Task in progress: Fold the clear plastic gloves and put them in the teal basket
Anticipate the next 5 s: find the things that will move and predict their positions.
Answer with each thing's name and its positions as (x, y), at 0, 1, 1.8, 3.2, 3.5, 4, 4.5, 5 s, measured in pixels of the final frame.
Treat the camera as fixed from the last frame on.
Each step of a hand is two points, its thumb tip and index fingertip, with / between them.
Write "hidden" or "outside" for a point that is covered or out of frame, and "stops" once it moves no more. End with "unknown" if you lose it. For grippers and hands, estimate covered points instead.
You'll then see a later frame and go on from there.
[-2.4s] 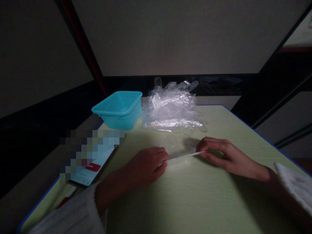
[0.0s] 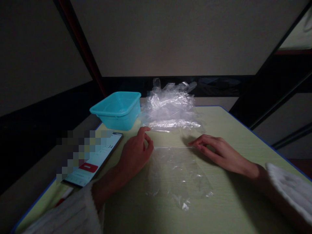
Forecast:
clear plastic glove: (177, 174) (166, 172) (162, 166) (167, 162) (167, 161) (169, 158) stops
left hand: (150, 143)/(151, 133) (156, 144)/(158, 131) (150, 137)/(152, 127) (151, 139)/(153, 134) (151, 140)/(154, 135) (155, 144)/(159, 136) stops
right hand: (197, 145)/(193, 149) (193, 164)/(186, 167) (178, 169)/(165, 144) (183, 169)/(176, 134) (183, 169)/(177, 133) (188, 162)/(186, 126) (187, 162)/(185, 127) (185, 161)/(181, 131)

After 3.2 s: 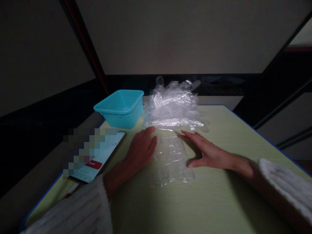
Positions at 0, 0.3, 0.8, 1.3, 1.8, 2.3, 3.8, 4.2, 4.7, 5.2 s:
clear plastic glove: (171, 160) (171, 159) (173, 156) (173, 156) (173, 156) (176, 157) (178, 157) (177, 156) (174, 155) (172, 155)
left hand: (154, 137)/(156, 132) (154, 138)/(157, 133) (159, 142)/(162, 134) (157, 141)/(160, 134) (159, 142)/(161, 134) (178, 166)/(177, 145) (189, 160)/(184, 141) (190, 159)/(178, 138) (176, 154)/(166, 136) (166, 153)/(162, 134)
right hand: (186, 168)/(179, 132) (187, 167)/(180, 132) (191, 160)/(190, 125) (191, 161)/(188, 126) (188, 159)/(185, 129) (183, 173)/(177, 140) stops

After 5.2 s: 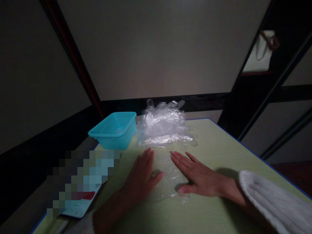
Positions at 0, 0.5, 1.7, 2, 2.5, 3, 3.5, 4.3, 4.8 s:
left hand: (161, 171)/(156, 152) (162, 173)/(167, 175) (167, 177)/(170, 177) (166, 180)/(170, 177) (165, 178)/(169, 178) (169, 202)/(173, 183) (166, 181)/(177, 183) (165, 179)/(175, 182) (165, 181)/(174, 182)
right hand: (178, 194)/(170, 157) (188, 198)/(186, 193) (191, 196)/(194, 203) (193, 189)/(191, 196) (188, 198)/(194, 205) (192, 188)/(190, 196) (192, 193)/(188, 186) (186, 187)/(182, 184) (186, 179)/(186, 184)

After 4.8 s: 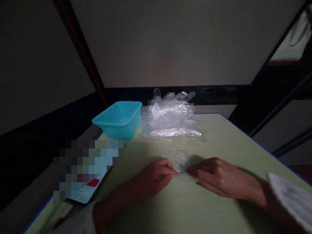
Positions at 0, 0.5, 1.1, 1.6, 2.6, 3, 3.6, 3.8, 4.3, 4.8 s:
clear plastic glove: (175, 164) (174, 166) (171, 157) (175, 161) (175, 164) (175, 163) (178, 162) stops
left hand: (171, 177)/(181, 178) (161, 159)/(164, 165) (153, 146)/(155, 151) (158, 164)/(158, 151) (156, 155)/(157, 155) (155, 151)/(158, 150) (171, 168)/(175, 161) (175, 174)/(177, 159) (176, 181)/(176, 157) (195, 189)/(185, 158)
right hand: (195, 177)/(193, 181) (194, 173)/(195, 179) (186, 153)/(190, 158) (190, 158)/(191, 159) (193, 158)/(192, 160) (194, 157)/(192, 160) (197, 154)/(194, 150) (190, 166)/(183, 148) (190, 188)/(181, 153) (184, 194)/(178, 154)

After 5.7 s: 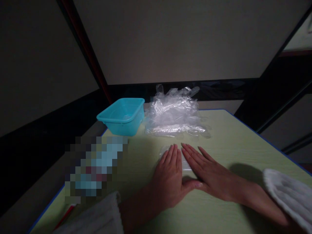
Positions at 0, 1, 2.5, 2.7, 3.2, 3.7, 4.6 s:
clear plastic glove: (180, 159) (178, 159) (179, 161) (176, 161) (176, 166) (179, 170) (180, 169)
left hand: (203, 186)/(181, 151) (179, 171)/(168, 147) (167, 174)/(166, 146) (162, 165)/(161, 143) (155, 151)/(163, 143) (184, 183)/(185, 160) (186, 186)/(187, 163)
right hand: (187, 187)/(181, 151) (186, 186)/(180, 150) (203, 167)/(198, 179) (203, 174)/(195, 185) (196, 190)/(180, 196) (192, 184)/(196, 187) (199, 179)/(205, 190)

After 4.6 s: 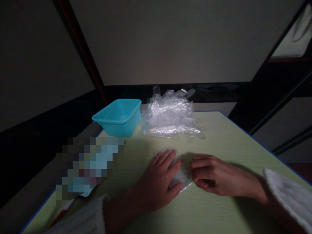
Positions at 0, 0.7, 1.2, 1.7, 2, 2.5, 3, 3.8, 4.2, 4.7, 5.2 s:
left hand: (181, 187)/(183, 163) (184, 192)/(185, 168) (186, 194)/(186, 168) (187, 193)/(186, 167) (187, 193)/(186, 167) (187, 194)/(185, 169) (183, 180)/(184, 160) (194, 207)/(192, 172) (193, 205)/(189, 167) (172, 163)/(170, 145) (170, 167)/(170, 175)
right hand: (194, 179)/(200, 190) (201, 183)/(201, 193) (200, 182)/(198, 192) (187, 182)/(196, 190) (188, 182)/(196, 191) (189, 184)/(194, 189) (185, 180)/(178, 151) (187, 182)/(178, 146) (187, 182)/(179, 145) (187, 183)/(177, 147) (192, 185)/(199, 189)

